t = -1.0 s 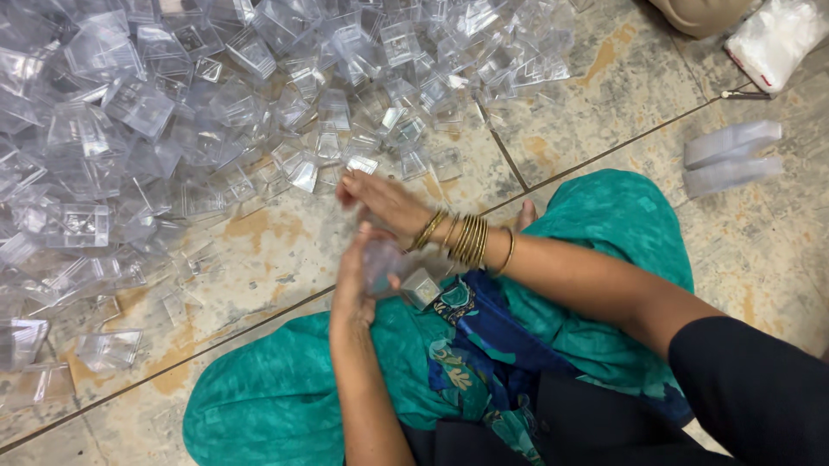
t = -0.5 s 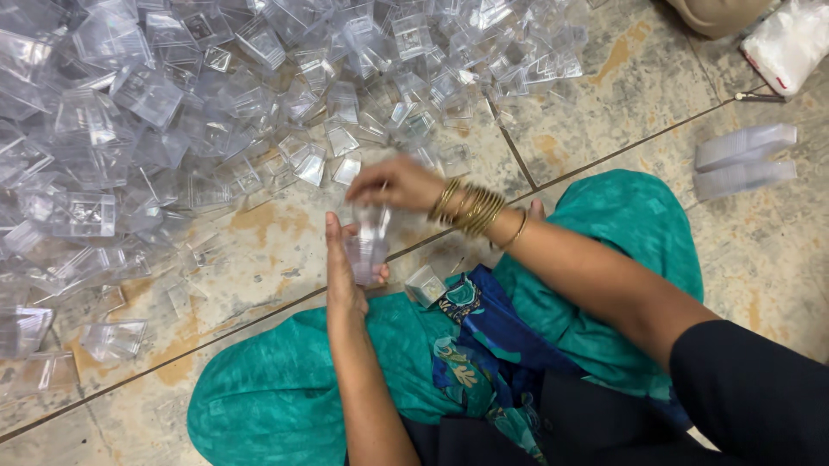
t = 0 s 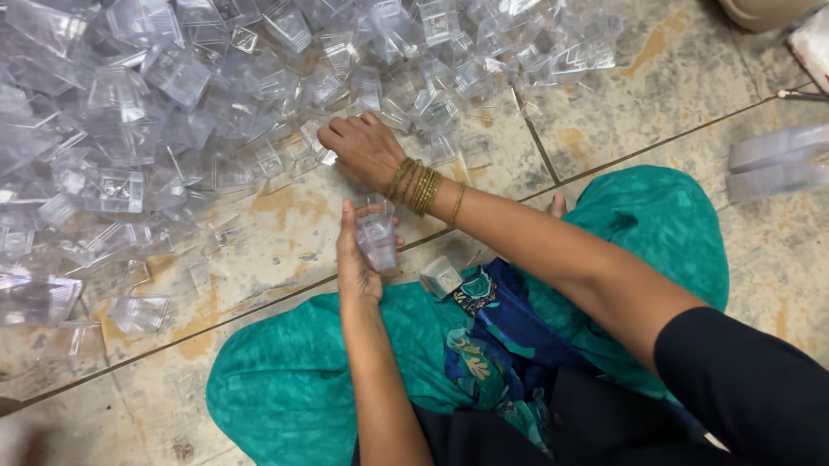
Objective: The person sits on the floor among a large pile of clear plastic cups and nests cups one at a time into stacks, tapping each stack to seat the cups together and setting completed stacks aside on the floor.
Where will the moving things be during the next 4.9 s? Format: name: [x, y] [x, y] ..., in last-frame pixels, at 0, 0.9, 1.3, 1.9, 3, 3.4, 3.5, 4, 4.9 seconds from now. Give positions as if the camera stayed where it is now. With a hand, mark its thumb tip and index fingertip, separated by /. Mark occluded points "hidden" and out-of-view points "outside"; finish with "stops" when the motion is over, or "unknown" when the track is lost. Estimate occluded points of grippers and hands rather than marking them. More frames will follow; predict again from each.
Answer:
stack of clear plastic cups: [376, 238] [380, 253] [390, 255] [402, 257] [391, 250] [390, 253] [388, 250] [404, 255] [381, 253]
clear plastic cup: [443, 117] [443, 117] [443, 117] [443, 117] [429, 149] [419, 140] [421, 137] [421, 137] [416, 153]
left hand: [341, 206]/[375, 208] [346, 209]/[382, 215] [366, 206]/[397, 214] [384, 208]/[410, 218] [360, 204]/[395, 217] [366, 206]/[392, 213] [367, 206]/[393, 214] [376, 207]/[405, 214] [345, 208]/[392, 218]
right hand: [338, 154]/[325, 139] [394, 171]/[386, 160] [419, 174]/[415, 155] [436, 158]/[438, 133] [431, 142]/[425, 126] [424, 164]/[404, 126] [451, 133]/[430, 95] [408, 211]/[393, 203] [404, 191]/[409, 177]

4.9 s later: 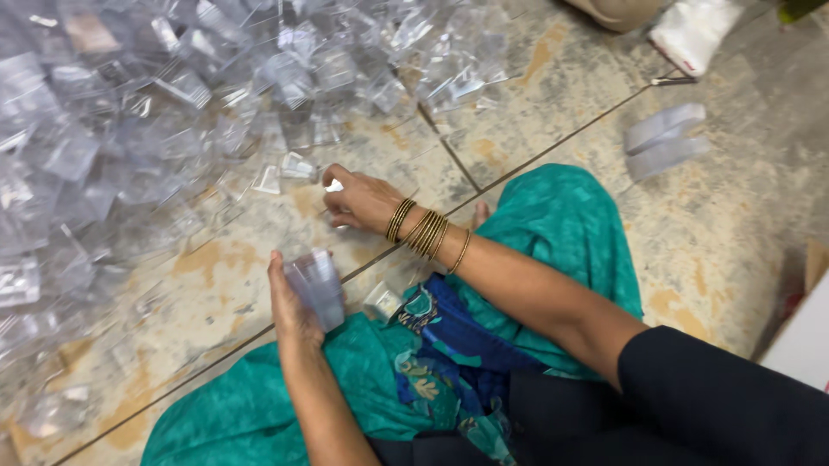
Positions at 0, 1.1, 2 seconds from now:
left hand: [271, 252]/[324, 253] [264, 252]/[301, 247] [260, 255]/[287, 242]
right hand: [330, 224]/[333, 210] [402, 96]/[420, 85] [348, 177]/[343, 164]

